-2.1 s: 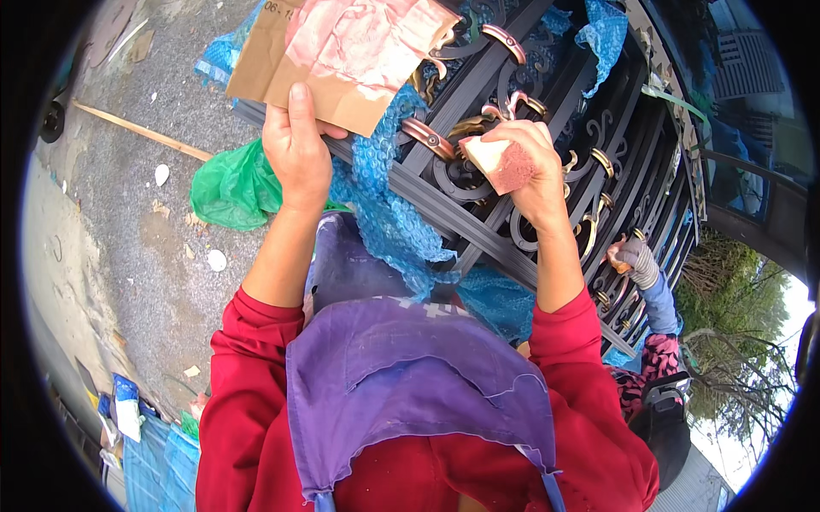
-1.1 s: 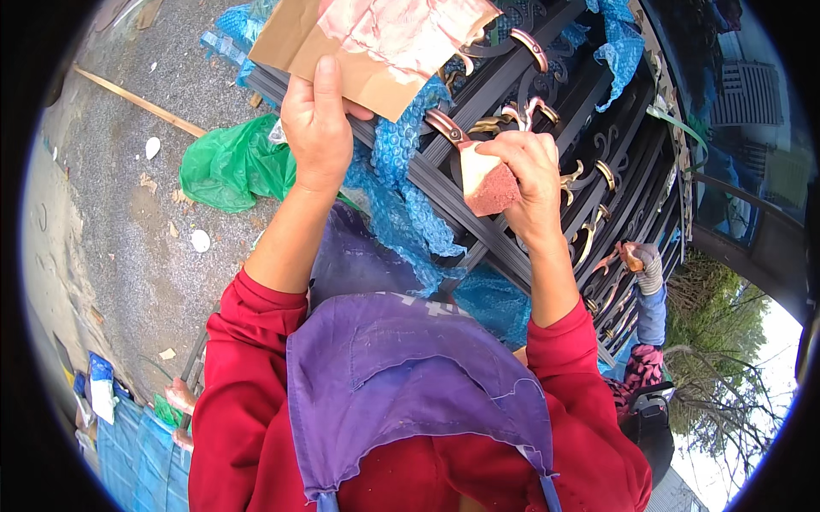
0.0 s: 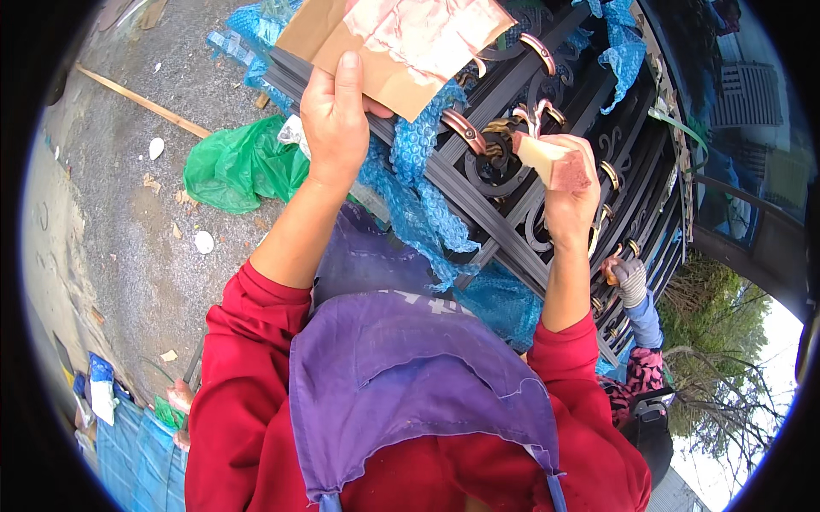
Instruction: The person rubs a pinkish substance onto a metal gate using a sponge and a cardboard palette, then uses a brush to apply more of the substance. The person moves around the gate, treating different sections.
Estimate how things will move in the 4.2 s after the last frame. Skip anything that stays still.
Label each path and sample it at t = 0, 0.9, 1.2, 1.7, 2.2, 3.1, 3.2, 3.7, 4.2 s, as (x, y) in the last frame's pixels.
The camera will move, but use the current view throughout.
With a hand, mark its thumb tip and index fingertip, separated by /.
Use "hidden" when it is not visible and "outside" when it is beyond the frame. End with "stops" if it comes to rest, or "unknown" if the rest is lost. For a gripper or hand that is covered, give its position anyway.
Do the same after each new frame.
cardboard palette with pink paint: (397, 36) (447, 55) (400, 35) (385, 37) (382, 37) (389, 39) (384, 41) (394, 34) (401, 40)
yellow sponge stained pink: (551, 161) (568, 103) (510, 151) (515, 129) (483, 138) (530, 124) (512, 117) (489, 126) (537, 137)
left hand: (351, 58)/(365, 57) (394, 80)/(405, 79) (350, 61)/(370, 62) (339, 60)/(360, 55) (336, 59)/(359, 54) (341, 60)/(356, 52) (339, 60)/(354, 50) (342, 44)/(353, 32) (346, 45)/(357, 34)
right hand: (537, 168)/(544, 141) (545, 117)/(552, 95) (518, 161)/(502, 137) (520, 136)/(501, 117) (504, 141)/(482, 125) (521, 137)/(514, 119) (505, 132)/(501, 114) (504, 128)/(487, 112) (526, 146)/(519, 122)

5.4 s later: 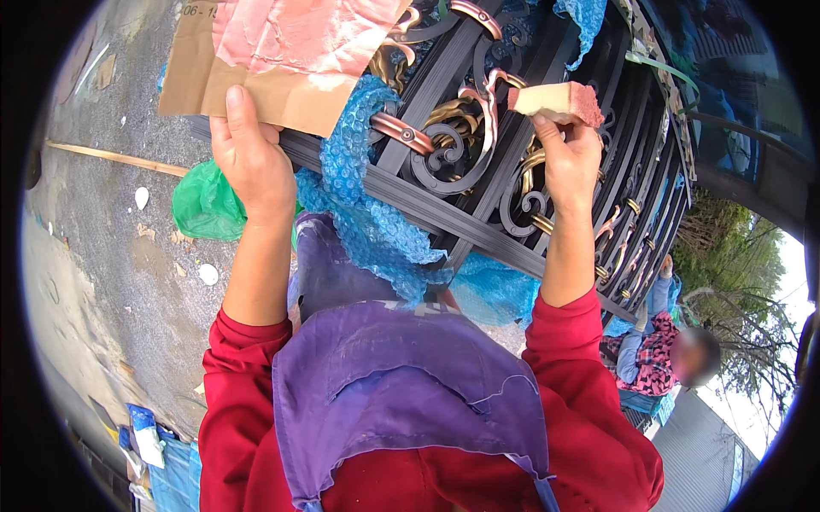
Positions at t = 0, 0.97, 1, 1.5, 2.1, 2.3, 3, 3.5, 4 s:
cardboard palette with pink paint: (282, 49) (279, 29) (276, 30) (238, 24) (237, 24) (235, 22) (229, 37) (232, 27) (231, 16)
yellow sponge stained pink: (557, 102) (490, 83) (477, 84) (474, 16) (379, 38) (360, 60) (368, 51) (523, 27) (535, 127)
left hand: (232, 94)/(248, 81) (220, 93)/(239, 84) (218, 93)/(238, 85) (187, 94)/(211, 68) (191, 91)/(214, 69) (188, 93)/(215, 65) (188, 94)/(209, 60) (190, 89)/(213, 60) (184, 82)/(211, 63)
right hand: (539, 117)/(549, 99) (492, 100)/(497, 78) (484, 102)/(488, 79) (465, 38)/(471, 13) (391, 53)/(390, 24) (378, 73)/(377, 46) (382, 76)/(388, 53) (498, 48)/(520, 29) (530, 142)/(538, 118)

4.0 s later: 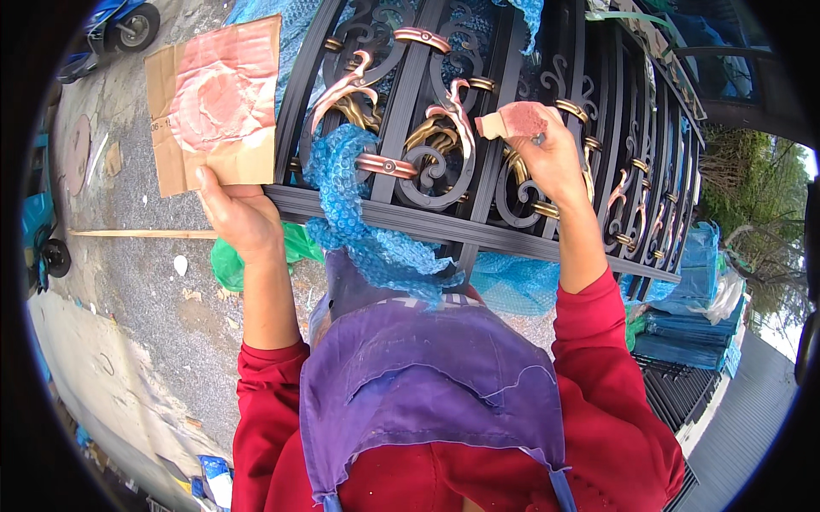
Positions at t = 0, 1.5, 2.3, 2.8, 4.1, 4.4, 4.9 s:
cardboard palette with pink paint: (214, 108) (468, 62) (608, 295) (596, 382) (514, 468) (521, 457) (515, 454)
yellow sponge stained pink: (509, 123) (631, 260) (588, 339) (569, 381) (492, 469) (499, 460) (493, 458)
left hand: (195, 171)/(212, 149) (404, 116)/(425, 104) (587, 311)/(575, 309) (591, 396)/(578, 397) outside outside outside
right hand: (508, 139)/(509, 114) (620, 266)/(621, 251) (577, 353)/(578, 333) (560, 389)/(563, 374) (493, 470)/(493, 461) (497, 462)/(498, 452) (490, 459)/(491, 450)

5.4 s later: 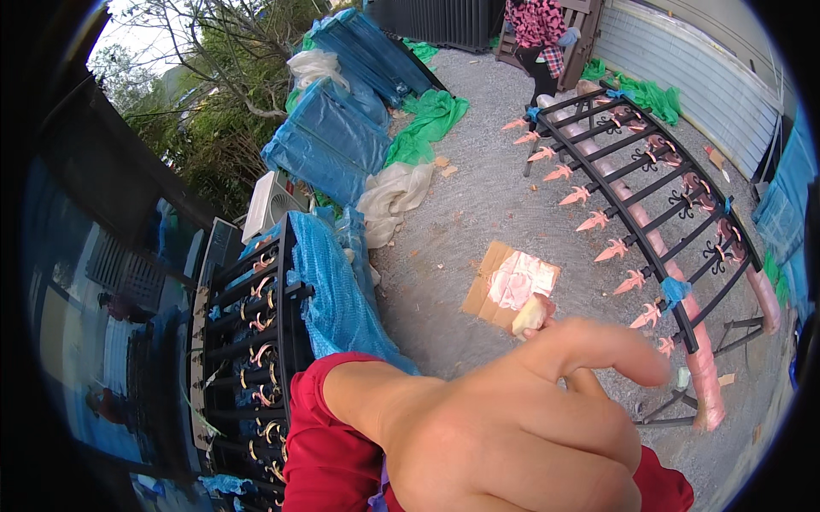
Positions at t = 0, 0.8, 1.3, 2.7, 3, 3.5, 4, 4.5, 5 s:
cardboard palette with pink paint: (510, 287) (516, 287) (517, 288) (523, 293) (516, 292) (508, 290) (518, 282) (562, 259) (575, 232)
yellow sponge stained pink: (533, 315) (537, 316) (536, 318) (542, 323) (534, 321) (530, 315) (537, 307) (577, 290) (593, 267)
left hand: (565, 511)/(566, 481) outside (535, 508)/(571, 487) outside/(617, 502) (665, 458)/(668, 461) (689, 419)/(703, 415) (709, 367)/(707, 375) (690, 368)/(689, 364) (549, 277)/(549, 280)
right hand: (526, 332)/(525, 322) (529, 334)/(528, 325) (529, 334)/(529, 327) (534, 342)/(533, 331) (530, 338)/(527, 330) (528, 332)/(523, 323) (536, 323)/(531, 316) (573, 304)/(567, 299) (587, 282)/(580, 276)

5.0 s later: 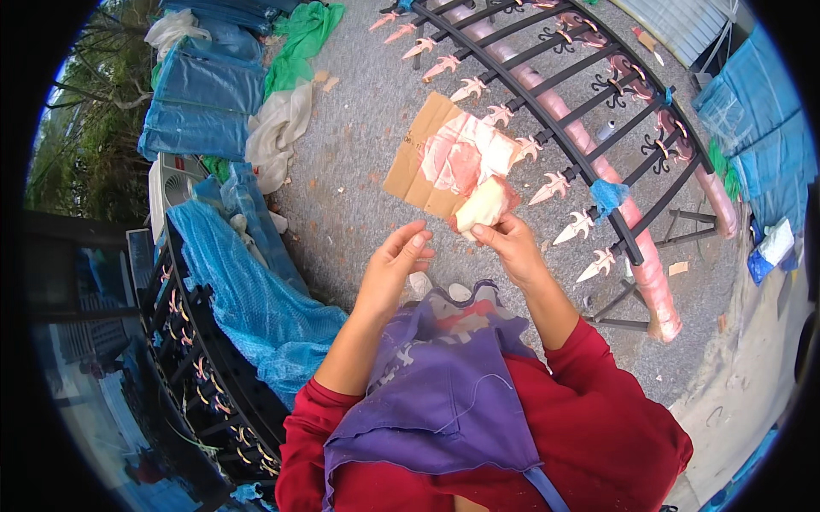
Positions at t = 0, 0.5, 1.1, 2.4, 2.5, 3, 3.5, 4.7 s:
cardboard palette with pink paint: (452, 160) (439, 126) (531, 72) (513, 76) (513, 75) (510, 74) (509, 73) (560, 85)
yellow sponge stained pink: (486, 205) (516, 144) (571, 85) (630, 105) (629, 102) (625, 104) (633, 108) (570, 89)
left hand: (419, 237)/(427, 231) (416, 164)/(427, 173) (517, 86)/(520, 100) (499, 75)/(501, 80) (500, 74)/(501, 79) (499, 73)/(499, 77) (499, 72)/(498, 75) (546, 84)/(546, 92)
right hand: (477, 229)/(471, 216) (494, 162)/(506, 145) (566, 95)/(576, 86) (631, 109)/(631, 97) (630, 107)/(629, 93) (629, 107)/(628, 94) (630, 112)/(633, 99) (576, 96)/(575, 84)

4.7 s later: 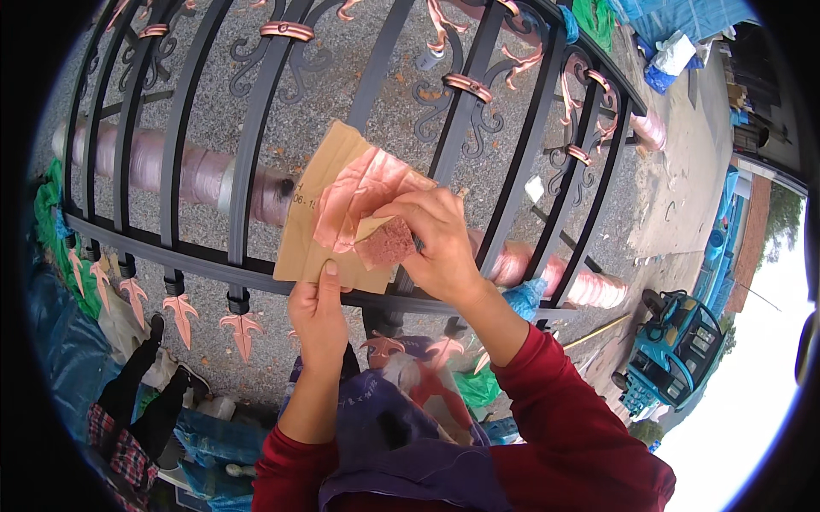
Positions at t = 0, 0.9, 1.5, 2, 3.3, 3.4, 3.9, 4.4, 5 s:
cardboard palette with pink paint: (352, 211) (261, 233) (263, 233) (263, 234) (280, 255) (278, 250) (187, 245) (163, 222) (173, 228)
yellow sponge stained pink: (384, 241) (505, 113) (489, 112) (521, 108) (503, 241) (502, 241) (353, 261) (268, 256) (257, 261)
left hand: (331, 266)/(341, 269) (248, 278)/(247, 260) (250, 278)/(250, 262) (250, 276)/(252, 264) (262, 301)/(269, 283) (259, 298)/(267, 282) (184, 294)/(195, 284) (162, 271)/(176, 265) (169, 278)/(185, 276)
right hand: (405, 241)/(389, 215) (515, 116)/(502, 91) (498, 105)/(485, 89) (531, 112)/(518, 88) (498, 250)/(505, 236) (494, 253)/(500, 238) (345, 274)/(347, 261) (270, 297)/(277, 262) (257, 301)/(268, 261)

